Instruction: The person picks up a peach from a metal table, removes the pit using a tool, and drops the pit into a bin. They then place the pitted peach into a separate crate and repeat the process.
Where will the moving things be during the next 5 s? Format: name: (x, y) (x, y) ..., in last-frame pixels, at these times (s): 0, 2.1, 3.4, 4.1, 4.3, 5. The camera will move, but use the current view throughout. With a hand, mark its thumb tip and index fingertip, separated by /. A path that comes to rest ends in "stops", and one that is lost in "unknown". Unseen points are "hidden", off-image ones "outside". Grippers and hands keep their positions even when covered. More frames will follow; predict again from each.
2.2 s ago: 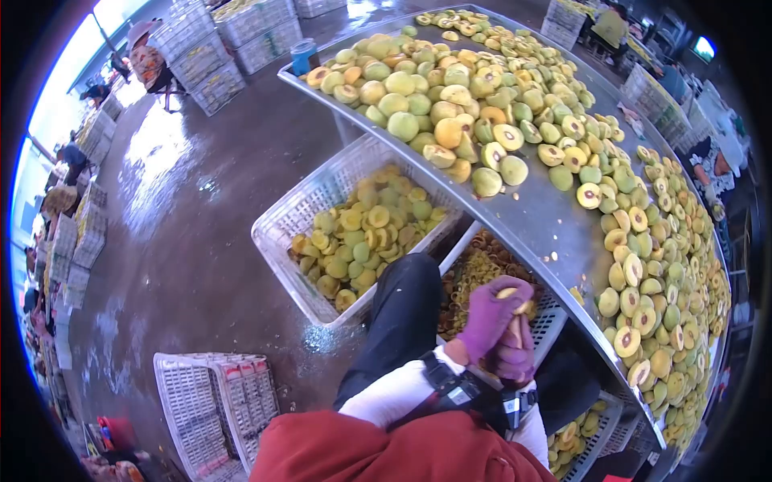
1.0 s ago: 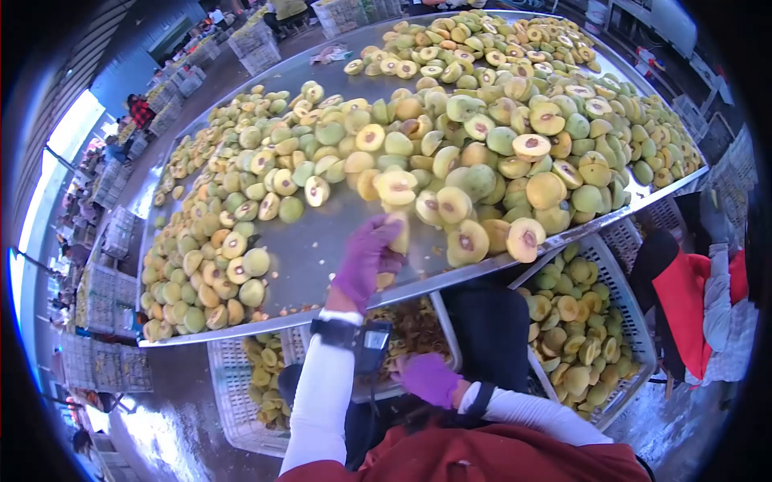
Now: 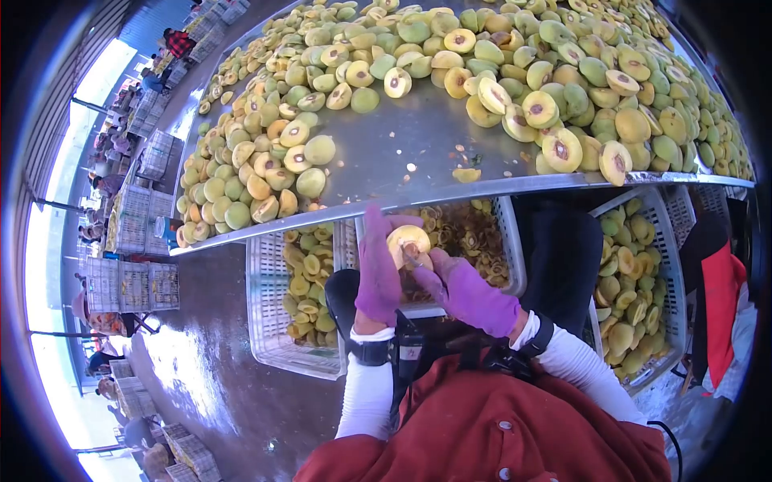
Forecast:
pitting tool with wooden handle: (420, 259) (385, 307) (442, 243) (432, 245) (425, 259) (425, 264)
yellow peach half: (408, 246) (351, 283) hidden hidden hidden hidden
yellow peach half: hidden hidden (428, 225) (424, 233) (414, 242) (410, 255)
left hand: (394, 226)/(407, 223) (323, 276)/(336, 268) (405, 213)/(394, 191) (423, 221)/(420, 205) (404, 235)/(395, 214) (394, 250)/(403, 233)
right hand: (418, 273)/(428, 268) (386, 313)/(396, 317) (442, 265)/(449, 258) (430, 253)/(435, 256) (428, 274)/(423, 264) (423, 277)/(425, 285)

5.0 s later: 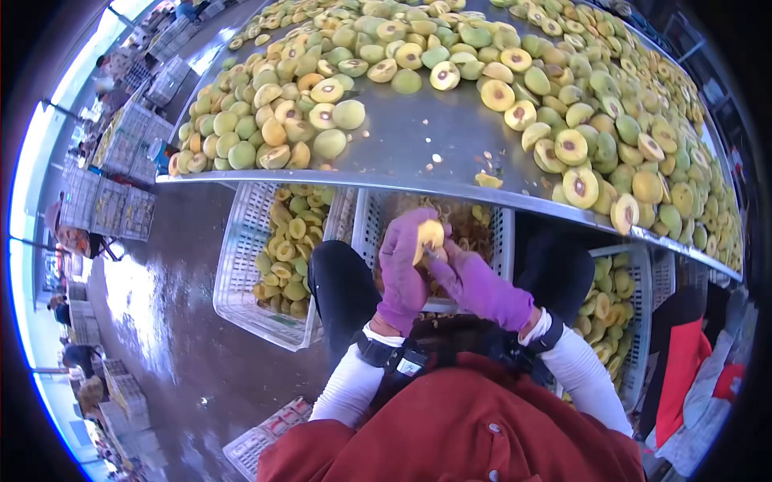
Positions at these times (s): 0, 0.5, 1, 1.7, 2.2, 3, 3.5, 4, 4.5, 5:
pitting tool with wooden handle: (435, 253) (487, 304) (425, 221) hidden hidden hidden hidden hidden hidden (456, 245)
yellow peach half: (428, 239) (452, 269) (313, 266) hidden hidden hidden hidden hidden hidden hidden
left hand: (416, 229)/(426, 216) (458, 270)/(457, 260) (306, 263)/(301, 252) (247, 230)/(256, 221) (257, 235)/(269, 231) (305, 204)/(323, 198) (313, 193)/(328, 194) (261, 292)/(274, 274) (287, 155)/(294, 155) (504, 34)/(500, 24)
right hand: (432, 265)/(428, 274) (455, 279)/(467, 303) (438, 211)/(433, 228) (436, 257)/(442, 260) (459, 224)/(459, 227) (469, 227)/(471, 227) (468, 209)/(468, 207) (441, 268)/(442, 263) (439, 254)/(439, 251) (445, 246)/(442, 244)

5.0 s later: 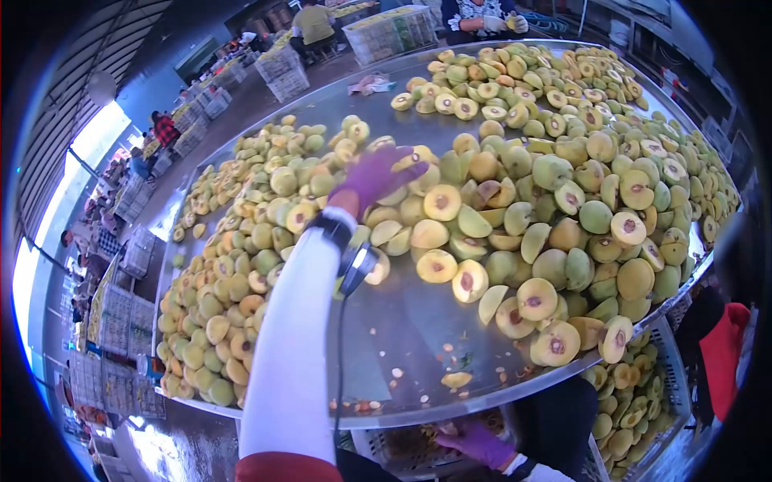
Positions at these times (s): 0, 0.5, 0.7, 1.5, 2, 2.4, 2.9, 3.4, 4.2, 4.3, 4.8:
pitting tool with wooden handle: (448, 428) (442, 439) (445, 455) outside outside (429, 443) (444, 455) outside outside outside (437, 446)
yellow peach half: hidden (407, 377) (408, 373) (393, 443) (406, 447) hidden hidden hidden hidden hidden hidden
yellow peach half: hidden hidden (390, 344) (390, 344) (390, 344) (390, 344) (440, 313) outside outside (422, 481) (405, 454)
left hand: (416, 176)/(408, 155) (380, 288)/(373, 263) (402, 399)/(415, 371) outside/(390, 464) outside/(388, 469) (372, 370)/(346, 347) (455, 332)/(439, 312) outside/(415, 477) outside outside/(414, 481) (361, 465)/(395, 442)
right hand: (436, 438)/(434, 429) (436, 450)/(441, 445) (443, 463)/(450, 454) outside outside (431, 451)/(444, 447) (447, 465)/(452, 459) outside outside outside (421, 468)/(439, 446)

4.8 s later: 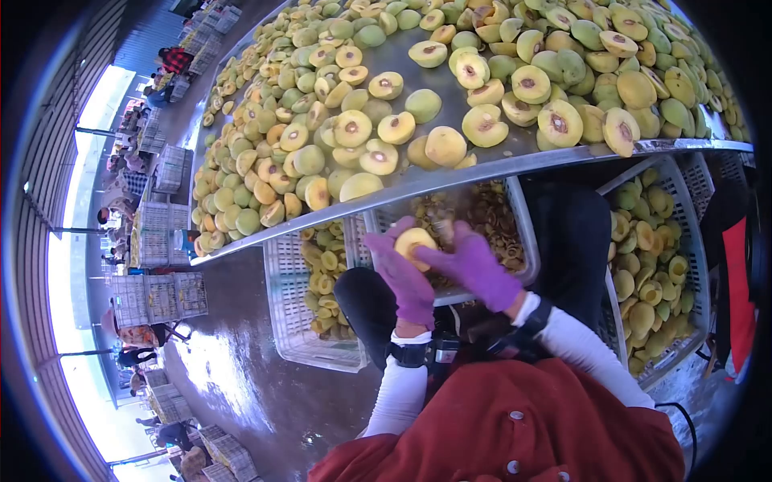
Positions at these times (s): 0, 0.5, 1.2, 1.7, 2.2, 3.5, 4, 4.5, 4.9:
pitting tool with wooden handle: (445, 229) (462, 225) (406, 266) (447, 267) (432, 264) hidden (353, 251) (380, 245) (492, 263)
yellow-orange peach half: (317, 193) (314, 191) (382, 255) (403, 251) hidden hidden hidden hidden hidden
left hand: (364, 240)/(403, 225) (308, 194)/(288, 187) (343, 243)/(371, 229) (367, 247)/(380, 241) (311, 353)/(298, 366) (328, 346)/(323, 350) (336, 346)/(325, 346) (336, 351)/(335, 351) (421, 161)/(406, 119)
right hand: (427, 251)/(448, 235) (456, 235)/(468, 226) (409, 283)/(421, 278) (450, 253)/(452, 280) (426, 272)/(435, 271) (397, 242)/(404, 237) (340, 264)/(361, 251) (370, 257)/(389, 254) (498, 275)/(505, 268)

